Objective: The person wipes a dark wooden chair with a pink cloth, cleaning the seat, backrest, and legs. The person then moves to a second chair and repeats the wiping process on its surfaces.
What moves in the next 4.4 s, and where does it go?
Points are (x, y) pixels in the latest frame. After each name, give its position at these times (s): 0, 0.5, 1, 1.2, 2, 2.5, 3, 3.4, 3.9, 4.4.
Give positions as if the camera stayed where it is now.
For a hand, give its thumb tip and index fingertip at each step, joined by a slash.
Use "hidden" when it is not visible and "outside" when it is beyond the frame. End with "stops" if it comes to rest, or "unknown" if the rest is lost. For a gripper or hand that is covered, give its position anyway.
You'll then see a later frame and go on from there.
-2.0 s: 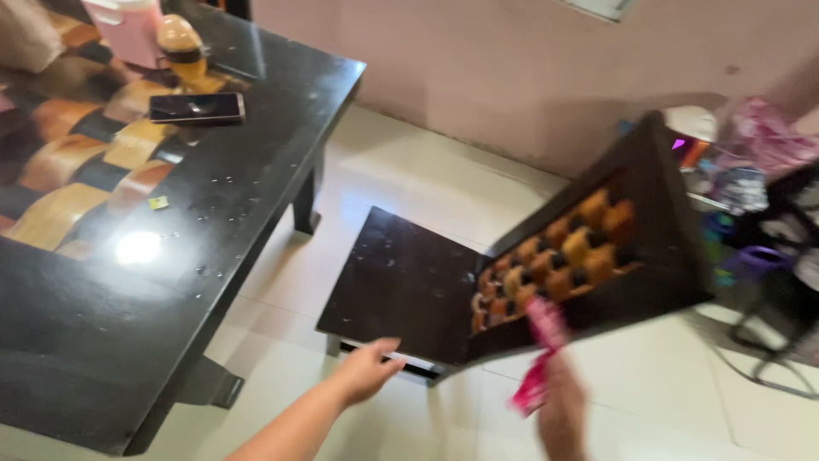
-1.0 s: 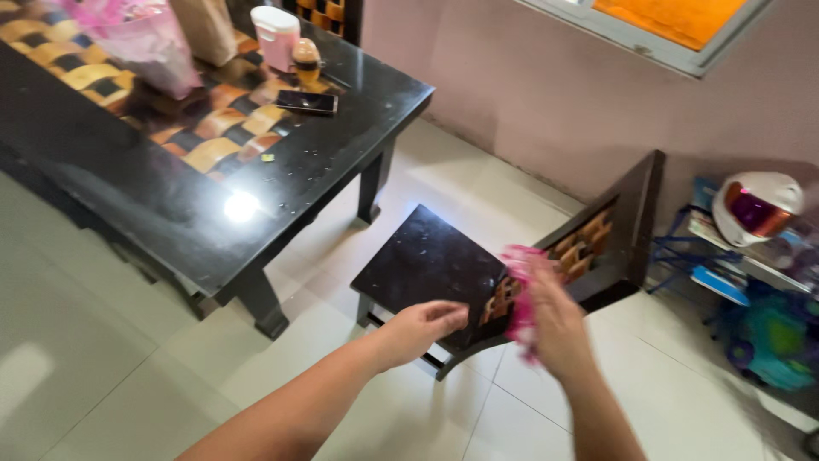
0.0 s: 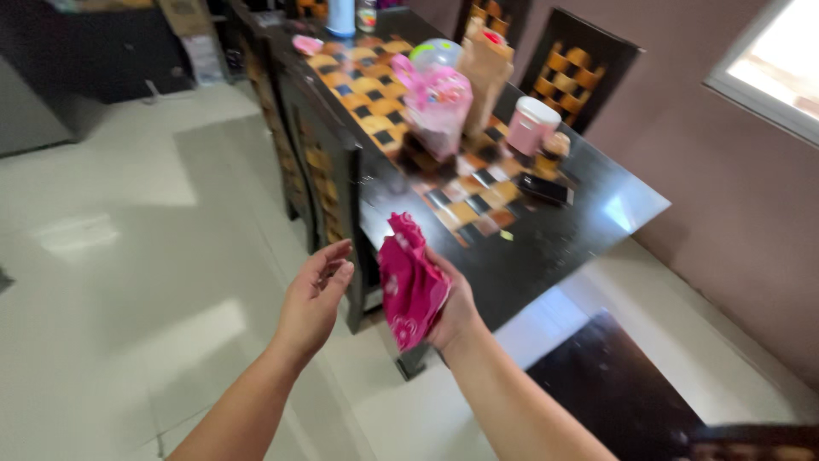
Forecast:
pink patterned cloth: (409, 282) (329, 119) (300, 88) (301, 94) (268, 66) (272, 72) (280, 98) (255, 57) (310, 126) (343, 185)
dark wooden chair with woven backrest: (328, 199) (328, 199) (328, 199) (328, 199) (328, 199) (328, 199) (328, 199) (328, 199) (324, 207) (327, 219)
left hand: (349, 268)/(348, 245) (285, 169)/(292, 159) (294, 130)/(296, 125) (295, 121)/(292, 113) (258, 75)/(256, 62) (257, 54)/(258, 40) (244, 30)/(265, 37) (256, 39)/(282, 56) (285, 78)/(294, 94) (285, 67)/(290, 92)
right hand: (427, 247)/(398, 245) (339, 121)/(338, 116) (308, 111)/(299, 78) (313, 120)/(301, 84) (282, 101)/(269, 59) (285, 102)/(273, 64) (289, 118)/(287, 85) (259, 78)/(260, 45) (302, 139)/(318, 112) (360, 181)/(356, 180)

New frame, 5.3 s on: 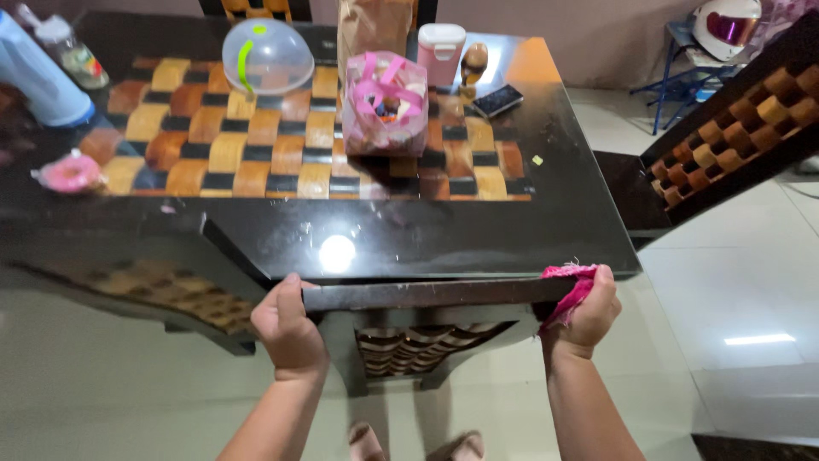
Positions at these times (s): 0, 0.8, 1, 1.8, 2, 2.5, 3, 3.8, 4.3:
pink patterned cloth: (569, 289) (617, 400) (626, 451) outside outside outside outside (566, 419) outside
dark wooden chair with woven backrest: (416, 343) (434, 431) outside outside outside outside outside outside outside
left hand: (290, 280)/(317, 294) (292, 434)/(318, 444) outside outside outside outside outside outside outside
right hand: (609, 271)/(573, 275) (660, 376)/(620, 377) (671, 427)/(623, 427) outside outside outside outside (552, 377)/(526, 401) outside

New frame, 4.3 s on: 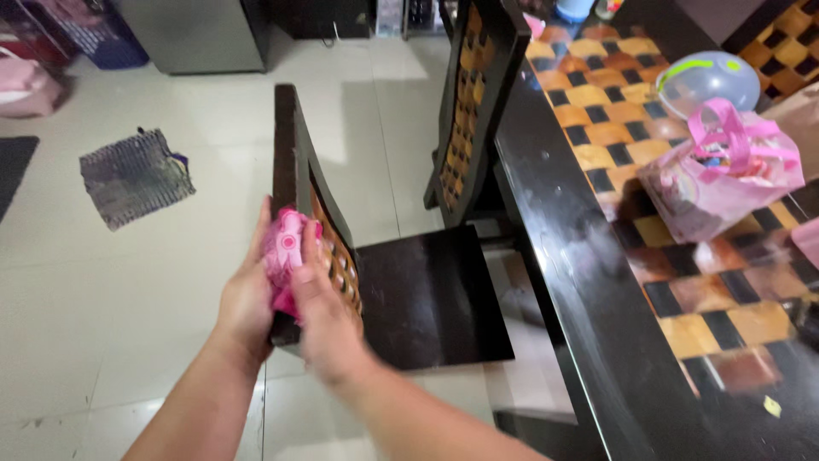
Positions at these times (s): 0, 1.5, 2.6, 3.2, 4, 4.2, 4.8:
pink patterned cloth: (287, 256) (285, 113) (326, 195) (351, 233) (309, 179) (303, 190) (301, 190)
dark wooden chair with woven backrest: (343, 275) (317, 254) (295, 198) (302, 198) (319, 228) (319, 237) (324, 246)
left hand: (284, 238)/(275, 198) (315, 199)/(252, 169) (281, 210)/(246, 160) (288, 229)/(251, 171) (287, 208)/(253, 158) stops
right hand: (323, 251)/(311, 256) (289, 96)/(279, 106) (326, 183)/(304, 188) (345, 221)/(330, 228) (316, 179)/(292, 186) (305, 202)/(288, 195) (307, 206)/(296, 193)

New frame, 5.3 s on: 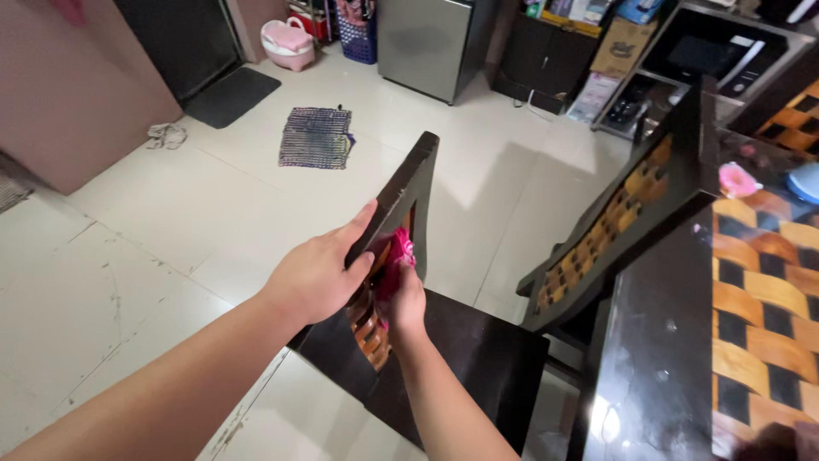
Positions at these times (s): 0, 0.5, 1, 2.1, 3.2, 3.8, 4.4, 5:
pink patterned cloth: (397, 259) (400, 245) (392, 257) (371, 313) (368, 348) (374, 332) (389, 289) (404, 316)
dark wooden chair with woven backrest: (377, 314) (374, 328) (380, 333) (390, 331) (382, 328) (386, 323) (376, 327) (370, 328)
left hand: (367, 261)/(367, 202) (369, 265)/(369, 208) (363, 270)/(363, 211) (365, 275)/(365, 213) (368, 276)/(367, 214) stops
right hand: (407, 262)/(389, 262) (408, 248)/(361, 234) (401, 261)/(367, 255) (355, 323)/(346, 305) (368, 365)/(363, 347) (361, 346)/(366, 324) (404, 275)/(375, 271) (412, 312)/(408, 304)

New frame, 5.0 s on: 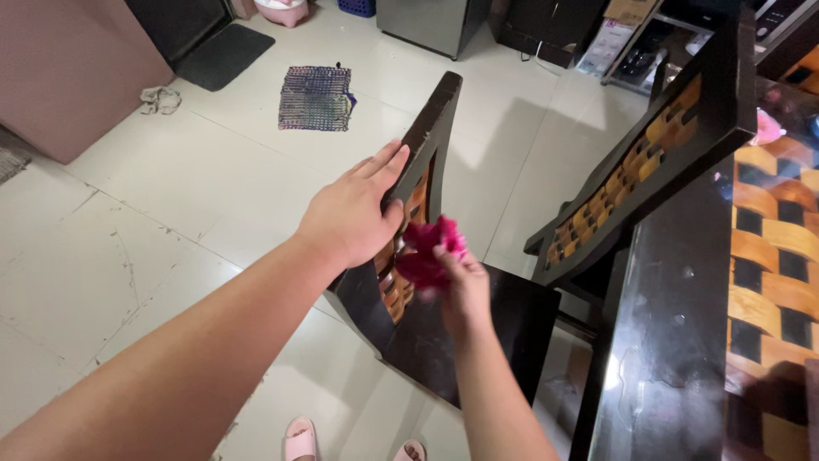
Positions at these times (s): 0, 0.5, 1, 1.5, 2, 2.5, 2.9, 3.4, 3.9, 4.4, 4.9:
pink patterned cloth: (430, 251) (338, 297) (357, 306) (369, 296) (370, 280) (368, 317) (370, 321) (378, 338) (379, 349) (393, 347) (406, 313)
dark wooden chair with woven backrest: (403, 256) (406, 255) (403, 263) (398, 274) (367, 295) (385, 290) (375, 317) (370, 361) (378, 367) (396, 361) (405, 352)
left hand: (396, 203)/(400, 147) (387, 181)/(388, 141) (390, 182)/(390, 142) (395, 206)/(385, 151) (346, 312)/(345, 252) (368, 310)/(368, 298) (355, 326)/(336, 293) (358, 319)/(326, 311) (361, 321)/(329, 320) stops
right hand: (439, 247)/(434, 240) (318, 356)/(334, 285) (353, 313)/(366, 293) (375, 306)/(381, 282) (366, 321)/(359, 284) (370, 333)/(367, 306) (357, 356)/(364, 316) (354, 351)/(375, 319) (377, 354)/(380, 332) (394, 352)/(389, 328) (412, 318)/(393, 309)

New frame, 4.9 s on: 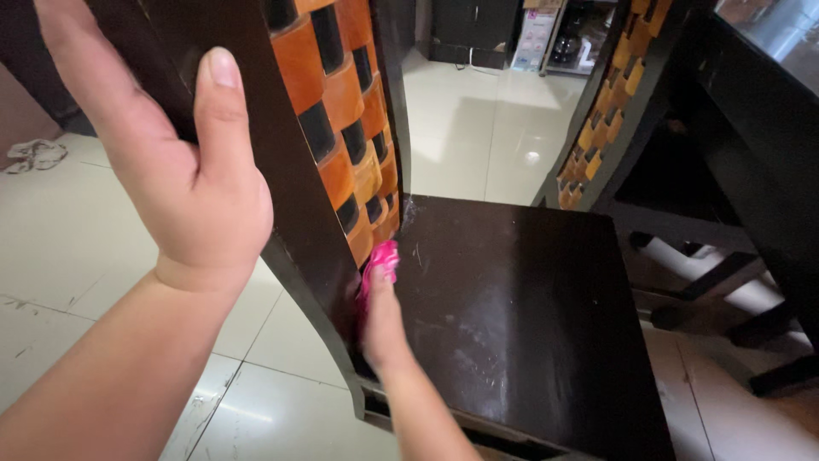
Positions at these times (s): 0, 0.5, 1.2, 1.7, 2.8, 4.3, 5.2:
pink patterned cloth: (379, 269) (392, 218) (377, 216) (374, 166) (303, 221) (304, 170) (320, 154)
dark wooden chair with woven backrest: (371, 218) (371, 190) (373, 161) (343, 152) (267, 156) (214, 168) (224, 182)
left hand: (216, 118)/(80, 34) (228, 113)/(95, 28) (224, 113)/(88, 29) (224, 110)/(74, 19) (207, 138)/(41, 45) (177, 153)/outside (184, 151)/outside
right hand: (389, 267)/(357, 275) (388, 227)/(396, 211) (369, 222)/(379, 197) (377, 153)/(379, 141) (305, 179)/(355, 136) (288, 173)/(299, 164) (313, 189)/(313, 175)

